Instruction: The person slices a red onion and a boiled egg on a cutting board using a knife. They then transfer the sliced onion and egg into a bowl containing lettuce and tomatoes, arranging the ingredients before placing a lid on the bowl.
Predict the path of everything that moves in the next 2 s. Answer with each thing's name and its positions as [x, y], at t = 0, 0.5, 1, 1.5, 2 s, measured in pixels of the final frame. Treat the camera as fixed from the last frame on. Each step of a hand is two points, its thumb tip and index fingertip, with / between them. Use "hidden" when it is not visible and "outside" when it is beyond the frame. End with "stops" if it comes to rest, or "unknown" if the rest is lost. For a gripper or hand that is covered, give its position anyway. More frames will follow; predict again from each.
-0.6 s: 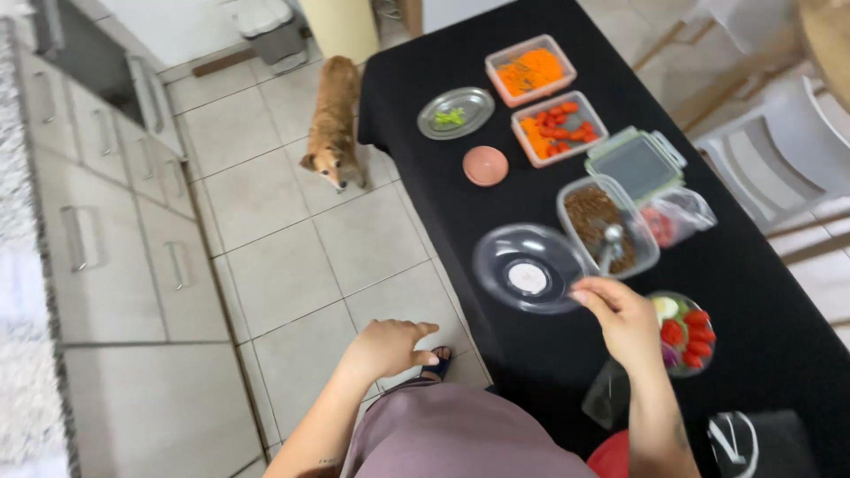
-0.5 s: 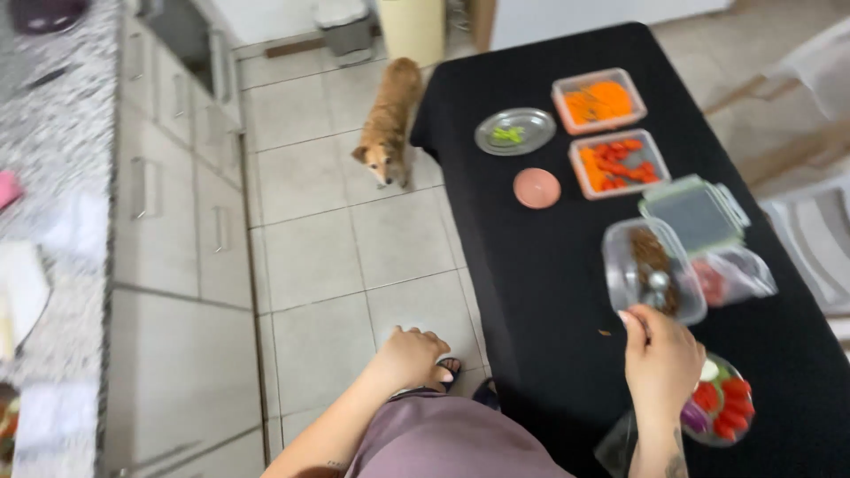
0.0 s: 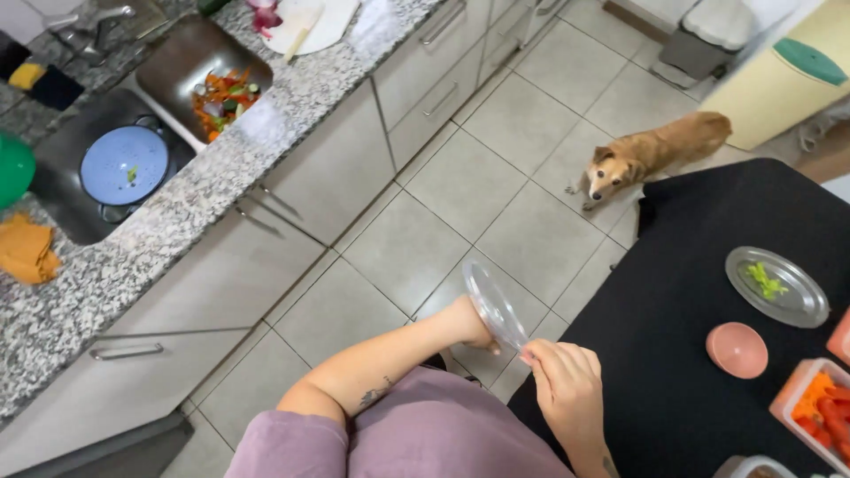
clear round plastic lid: [494, 305] [443, 121] outside outside outside
left hand: [503, 348]/[491, 341] [383, 128]/[404, 136] outside/[302, 14] outside outside
right hand: [532, 355]/[527, 357] [478, 156]/[476, 158] [362, 23]/[356, 37] outside outside

